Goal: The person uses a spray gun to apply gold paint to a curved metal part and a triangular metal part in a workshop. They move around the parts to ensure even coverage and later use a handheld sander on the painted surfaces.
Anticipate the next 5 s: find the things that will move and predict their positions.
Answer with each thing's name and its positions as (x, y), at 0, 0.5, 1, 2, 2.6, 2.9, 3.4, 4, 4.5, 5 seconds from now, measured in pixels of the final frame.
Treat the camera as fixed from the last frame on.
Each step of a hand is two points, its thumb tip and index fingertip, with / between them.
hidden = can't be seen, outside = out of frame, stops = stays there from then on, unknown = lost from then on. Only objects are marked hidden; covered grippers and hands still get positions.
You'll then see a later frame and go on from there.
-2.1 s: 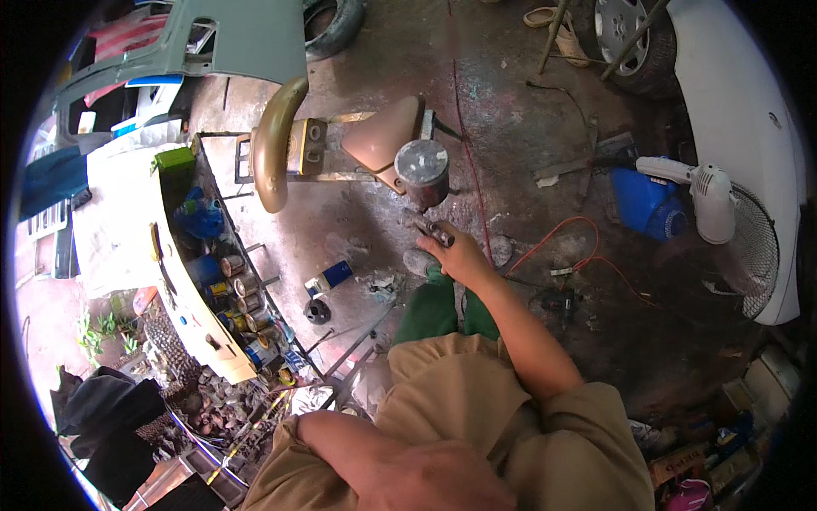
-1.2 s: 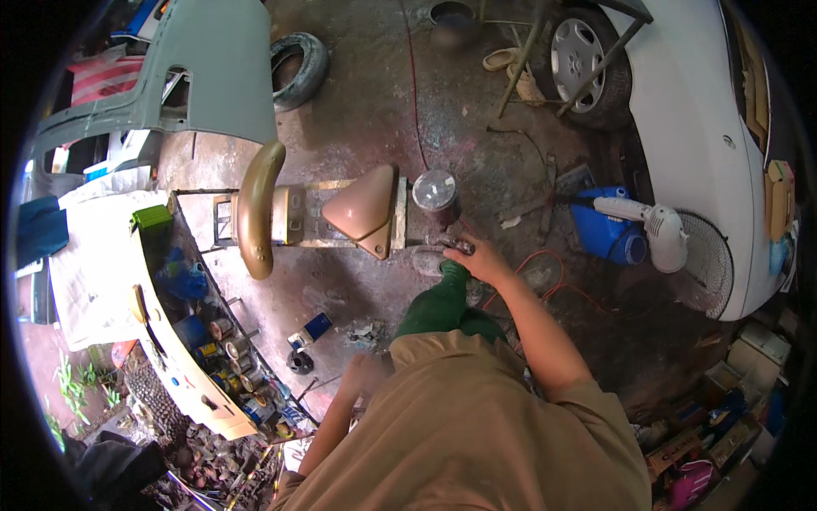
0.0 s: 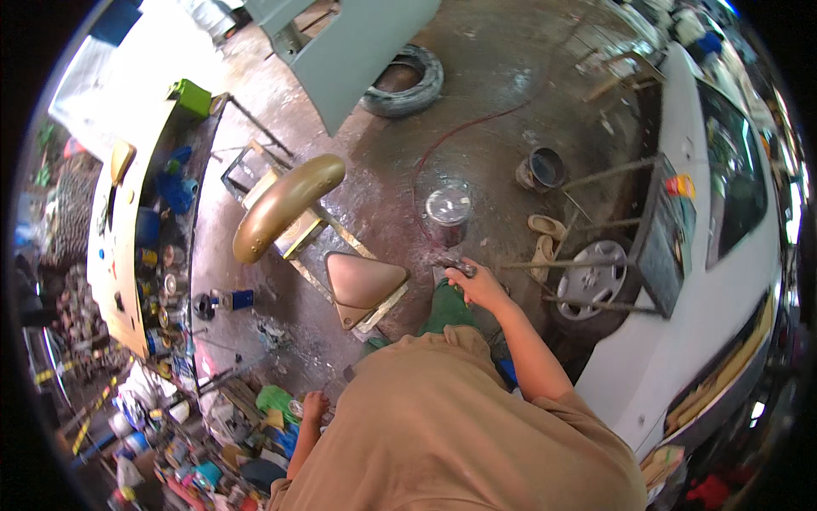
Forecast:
metal spray gun with paint cup: (448, 239) (434, 218) (379, 199) (420, 217) (357, 196) (397, 240) (335, 211) (340, 230) (326, 185) (347, 264)
red air hose: (447, 135) (455, 119) (402, 106) (400, 114) (396, 141) (402, 156) (419, 207) (426, 213) (413, 209) (378, 200)
left hand: (326, 389)/(328, 391) (395, 379)/(397, 378) (427, 357)/(430, 358) (512, 304)/(513, 304) (509, 298)/(510, 295) (510, 293)/(510, 290) (511, 290)/(509, 287) (515, 289)/(515, 285) (503, 307)/(503, 302) (475, 357)/(478, 353)
right hand: (450, 271)/(453, 272) (457, 240)/(456, 223) (412, 211)/(406, 197) (453, 209)/(437, 205) (394, 204)/(380, 194) (432, 228)/(420, 220) (375, 218)/(365, 207) (375, 234)/(375, 224) (353, 197)/(360, 194) (380, 275)/(386, 266)

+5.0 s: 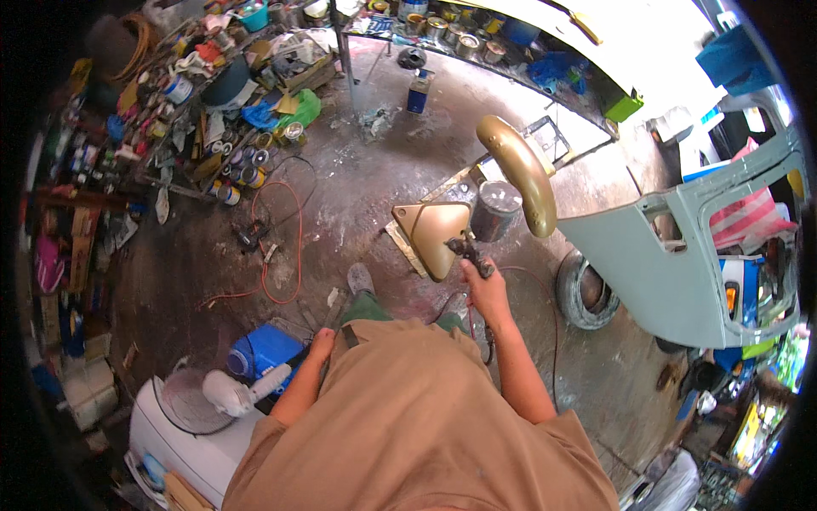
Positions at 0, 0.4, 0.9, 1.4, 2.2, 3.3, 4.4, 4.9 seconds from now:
metal spray gun with paint cup: (483, 234) (505, 303) (451, 319) (503, 352) (535, 272) (563, 288) (613, 227) (621, 193)
red air hose: (536, 275) (490, 271) (541, 303) (538, 304) (567, 330) (618, 330) (614, 307) (638, 261)
left hand: (335, 332)/(336, 334) (309, 305)/(309, 306) (306, 275)/(306, 273) (311, 275)/(310, 273) (315, 275)/(314, 272) (396, 323)/(393, 322) (459, 313)/(455, 313) (486, 325)/(481, 326)
right hand: (467, 264)/(472, 269) (467, 309)/(477, 314) (421, 331)/(422, 334) (475, 348)/(468, 350) (503, 274)/(510, 277) (552, 309)/(553, 305) (608, 230)/(598, 241) (622, 198)/(611, 209)

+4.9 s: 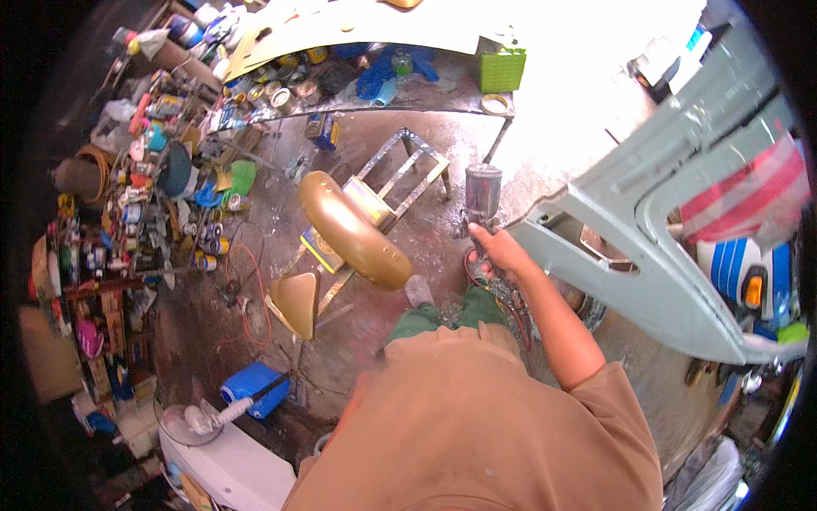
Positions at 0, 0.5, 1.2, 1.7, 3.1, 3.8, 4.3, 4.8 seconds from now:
metal spray gun with paint cup: (480, 215) (463, 163) (460, 163) (437, 213) (365, 129) (386, 176) (408, 151) (419, 184)
red air hose: (517, 313) (474, 222) (481, 235) hidden (456, 222) (493, 250) (494, 245) (497, 264)
left hand: (374, 374)/(375, 373) (479, 307)/(475, 298) (454, 347)/(450, 343) (449, 337)/(446, 332) (445, 386)/(443, 386) (451, 241)/(456, 230) (460, 221)/(462, 210) (482, 241)/(485, 237)
right hand: (470, 228)/(473, 240) (465, 191)/(473, 210) (463, 182)/(462, 201) (456, 235)/(461, 229) (369, 156)/(382, 150) (399, 205)/(407, 208) (411, 183)/(418, 185) (432, 216)/(440, 216)

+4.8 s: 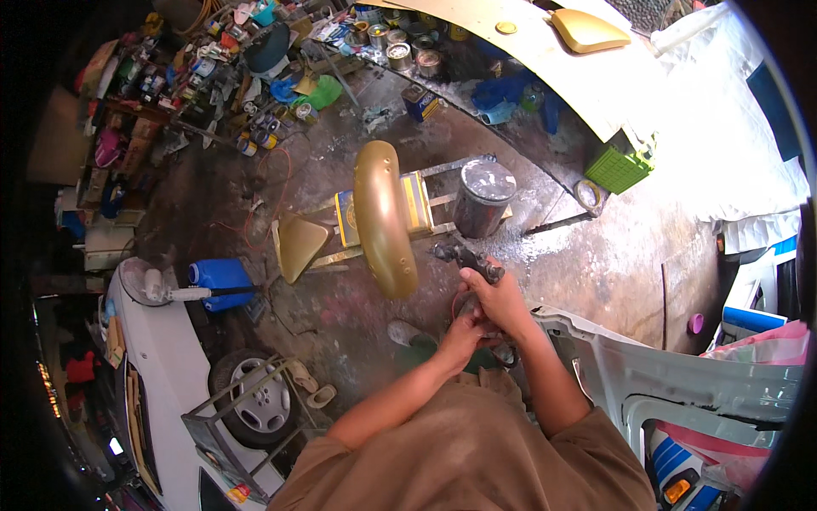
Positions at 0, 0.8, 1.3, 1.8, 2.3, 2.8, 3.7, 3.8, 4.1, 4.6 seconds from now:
metal spray gun with paint cup: (475, 231) (468, 299) (467, 334) (476, 338) (429, 339) (469, 298) (461, 263) (459, 256) (449, 149) (395, 152)
red air hose: (492, 345) (441, 335) (426, 355) (423, 357) (405, 371) (431, 424) (495, 384) (495, 382) (495, 344) (537, 333)
left hand: (493, 317)/(498, 314) (478, 375)/(484, 364) (391, 408)/(390, 400) (371, 417)/(372, 414) (372, 416)/(371, 413) (423, 394)/(422, 377) (454, 390)/(455, 383) (454, 389)/(455, 382) (457, 369)/(456, 362) (481, 368)/(481, 359)
right hand: (466, 269)/(473, 272) (457, 340)/(463, 335) (449, 369)/(463, 356) (454, 368)/(466, 359) (420, 375)/(436, 359) (449, 325)/(456, 323) (466, 301)/(475, 285) (463, 294)/(472, 278) (448, 184)/(460, 177) (410, 186)/(423, 184)

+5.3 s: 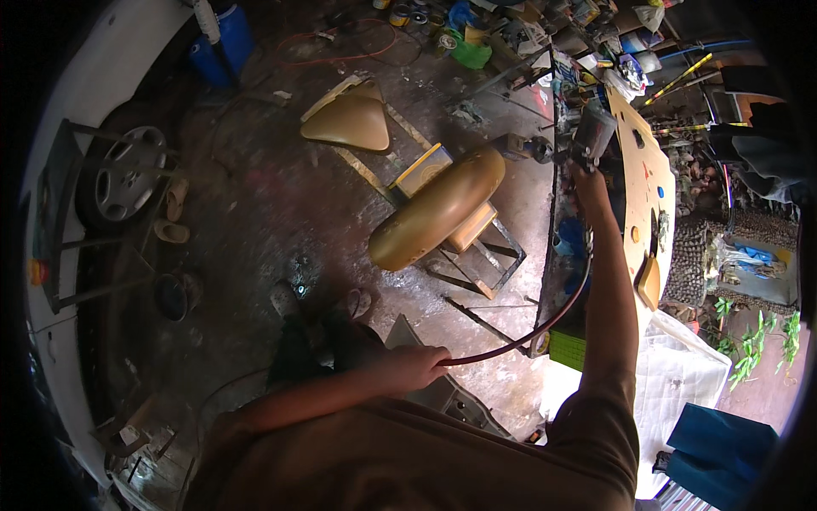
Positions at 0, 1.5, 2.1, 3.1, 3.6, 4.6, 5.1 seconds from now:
metal spray gun with paint cup: (582, 151) (352, 306) (353, 326) (306, 213) (370, 246) (364, 160) (383, 8)
red air hose: (511, 346) (272, 272) (224, 351) (204, 320) (224, 298) (264, 269) (244, 41)
left hand: (447, 371)/(445, 363) (206, 338)/(209, 335) (182, 322)/(186, 317) (168, 315)/(170, 311) (176, 298)/(177, 295) (206, 195)/(210, 196) (194, 134)/(204, 130)
right hand: (569, 163)/(570, 172) (311, 311)/(319, 316) (320, 325)/(314, 326) (274, 221)/(279, 222) (338, 239)/(336, 242) (321, 161)/(327, 171) outside/(366, 10)

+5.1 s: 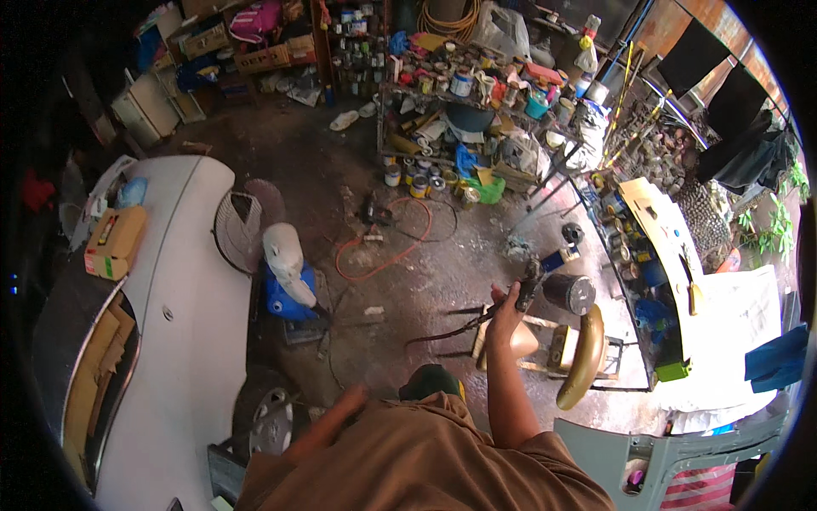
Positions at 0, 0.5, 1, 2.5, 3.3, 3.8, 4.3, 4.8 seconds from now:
metal spray gun with paint cup: (544, 289) (546, 277) (532, 278) (481, 268) (509, 266) (548, 250) (544, 250) (513, 253)
black pistol-grip power tool: (375, 213) (375, 213) (375, 213) (375, 213) (375, 213) (386, 219) (412, 202) (420, 206)
red air hose: (428, 337) (447, 296) hidden (453, 307) (437, 284) (454, 313) (451, 321) (455, 330)
left hand: (365, 397)/(369, 388) (336, 358)/(332, 352) (396, 239)/(395, 227) (484, 251)/(478, 261) (496, 260)/(496, 274) (534, 253)/(538, 258) (538, 262)/(533, 257) (514, 253)/(512, 265)
right hand: (517, 286)/(517, 282) (519, 267)/(521, 270) (512, 258)/(510, 269) (487, 258)/(472, 266) (405, 228)/(403, 220) (395, 229)/(393, 223) (424, 208)/(416, 207) (439, 197)/(427, 200)

